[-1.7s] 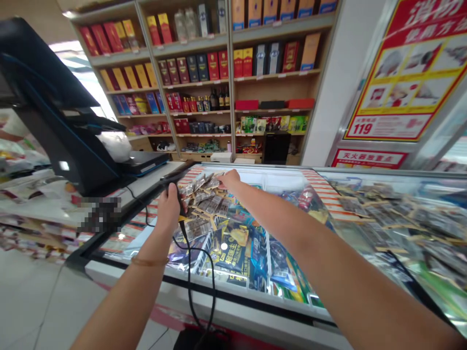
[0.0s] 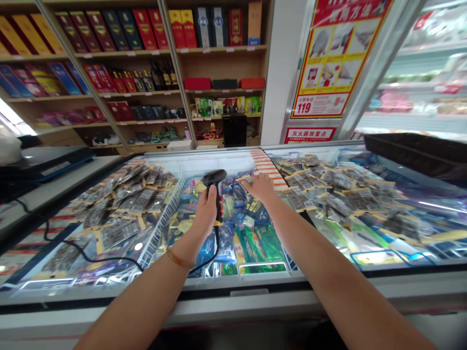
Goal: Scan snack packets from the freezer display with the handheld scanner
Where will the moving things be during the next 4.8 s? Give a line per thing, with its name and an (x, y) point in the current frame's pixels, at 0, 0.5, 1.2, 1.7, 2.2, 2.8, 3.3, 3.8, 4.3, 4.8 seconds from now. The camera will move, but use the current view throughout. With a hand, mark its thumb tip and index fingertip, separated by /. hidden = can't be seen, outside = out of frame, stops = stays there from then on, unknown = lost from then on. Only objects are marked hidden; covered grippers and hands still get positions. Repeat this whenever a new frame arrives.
black handheld barcode scanner: (215, 184) (225, 187) (243, 191) (242, 191) (199, 175) (44, 206) (52, 207) (167, 190) (220, 179) (212, 183)
clear snack packet with tan edges: (246, 181) (251, 171) (248, 168) (249, 168) (207, 168) (153, 169) (135, 180) hidden hidden hidden
clear snack packet with tan edges: hidden hidden hidden hidden hidden hidden hidden hidden (262, 192) (237, 182)
left hand: (216, 182)/(217, 193) (228, 188)/(226, 200) (247, 202)/(241, 208) (245, 201)/(239, 208) (202, 178)/(201, 191) (31, 202)/(65, 215) (44, 203)/(74, 216) (164, 188)/(174, 203) (224, 181)/(222, 193) (215, 183)/(215, 195)
right hand: (243, 181)/(251, 179) (250, 168)/(251, 169) stops

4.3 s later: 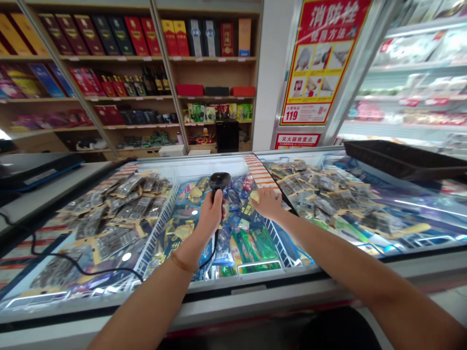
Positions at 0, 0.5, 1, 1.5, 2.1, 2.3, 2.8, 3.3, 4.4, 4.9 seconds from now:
black handheld barcode scanner: (219, 186) (211, 189) (226, 192) (233, 196) (216, 187) (163, 177) (71, 196) (124, 194) (224, 190) (233, 194)
clear snack packet with tan edges: (257, 196) (233, 187) (241, 176) (240, 174) (242, 176) (224, 178) (146, 185) hidden hidden hidden
clear snack packet with tan edges: hidden hidden hidden hidden hidden hidden hidden hidden (265, 173) (244, 175)
left hand: (223, 187)/(221, 198) (214, 189)/(214, 200) (230, 197)/(225, 206) (237, 202)/(231, 211) (220, 187)/(218, 199) (166, 173)/(169, 188) (64, 190)/(83, 203) (123, 192)/(135, 205) (229, 193)/(225, 202) (236, 199)/(232, 209)
right hand: (250, 199)/(254, 191) (229, 190)/(237, 185) (241, 172)/(240, 174) (240, 171)/(242, 170) (243, 173)/(245, 175) (224, 176)/(229, 180) (146, 181)/(151, 181) (173, 182)/(173, 184) (263, 169)/(269, 170) (247, 172)/(248, 172)

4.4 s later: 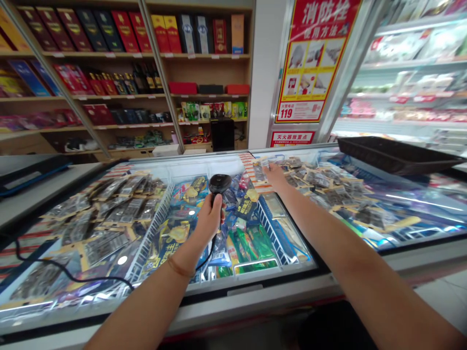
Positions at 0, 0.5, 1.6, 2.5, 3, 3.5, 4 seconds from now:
black handheld barcode scanner: (219, 189) (228, 192) (208, 185) (41, 208) (136, 190) (219, 182) (206, 182)
clear snack packet with tan edges: (260, 170) (240, 173) (237, 177) (133, 184) hidden hidden hidden
left hand: (223, 191)/(220, 201) (231, 197)/(227, 208) (212, 184)/(211, 197) (26, 202)/(61, 214) (133, 189)/(146, 202) (221, 182)/(221, 195) (208, 183)/(209, 196)
right hand: (258, 166)/(264, 167) (242, 170)/(244, 169) (238, 171)/(241, 174) (136, 180)/(142, 178) (189, 178)/(187, 175) (285, 179)/(286, 175) (280, 175)/(288, 168)

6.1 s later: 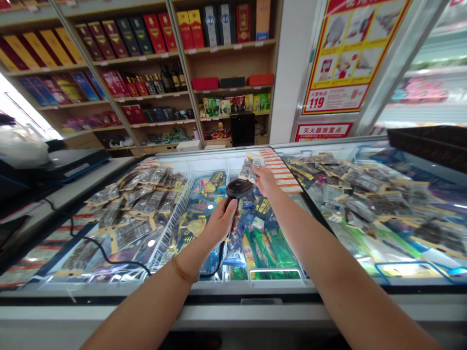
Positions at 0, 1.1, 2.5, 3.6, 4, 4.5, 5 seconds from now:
black handheld barcode scanner: (237, 193) (84, 194) (233, 187) (233, 187) (233, 187) (233, 186) (237, 186)
clear snack packet with tan edges: (251, 168) (153, 170) hidden hidden hidden hidden hidden
clear snack packet with tan edges: hidden hidden hidden (251, 186) (265, 180) (263, 178) (254, 169)
left hand: (240, 198)/(236, 209) (72, 190)/(97, 201) (233, 188)/(235, 202) (234, 187)/(234, 198) (237, 188)/(235, 199) (236, 189)/(235, 199) (240, 191)/(238, 202)
right hand: (251, 167)/(251, 165) (146, 163)/(151, 163) (314, 174)/(326, 160) (249, 192)/(247, 186) (273, 188)/(258, 181) (261, 178)/(267, 183) (254, 164)/(253, 167)

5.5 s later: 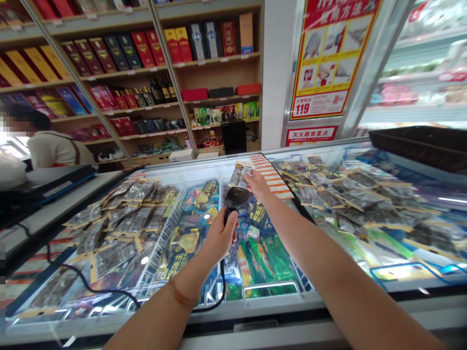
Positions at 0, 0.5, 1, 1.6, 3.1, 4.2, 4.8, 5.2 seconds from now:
black handheld barcode scanner: (235, 201) (235, 201) (171, 191) (13, 245) (210, 193) (233, 199) stops
clear snack packet with tan edges: (240, 177) (241, 177) (230, 181) (120, 212) hidden hidden hidden hidden
left hand: (240, 211)/(235, 221) (240, 211)/(235, 221) (168, 187)/(180, 202) outside/(48, 251) (216, 195)/(217, 205) (235, 205)/(231, 214) (238, 208)/(234, 216) (239, 209)/(234, 217)
right hand: (240, 172)/(242, 173) (241, 172)/(243, 173) (228, 177)/(236, 182) (112, 219)/(120, 215) unknown

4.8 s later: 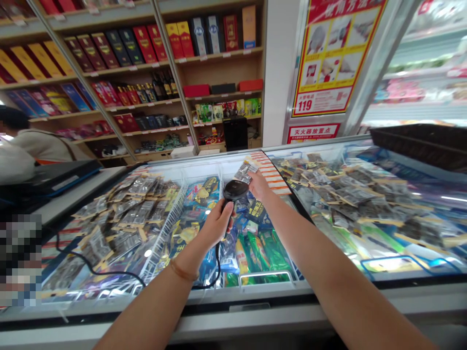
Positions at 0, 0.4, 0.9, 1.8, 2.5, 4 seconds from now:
black handheld barcode scanner: (233, 194) (234, 194) (195, 181) (27, 224) (60, 215) (206, 187)
clear snack packet with tan edges: (246, 171) (245, 171) (239, 178) (183, 184) (135, 190) hidden
left hand: (236, 202)/(232, 210) (236, 203)/(232, 211) (197, 182)/(200, 194) (10, 222)/(51, 229) (52, 216)/(84, 223) (211, 187)/(212, 199)
right hand: (245, 171)/(247, 164) (244, 172)/(246, 165) (237, 176)/(239, 176) unknown

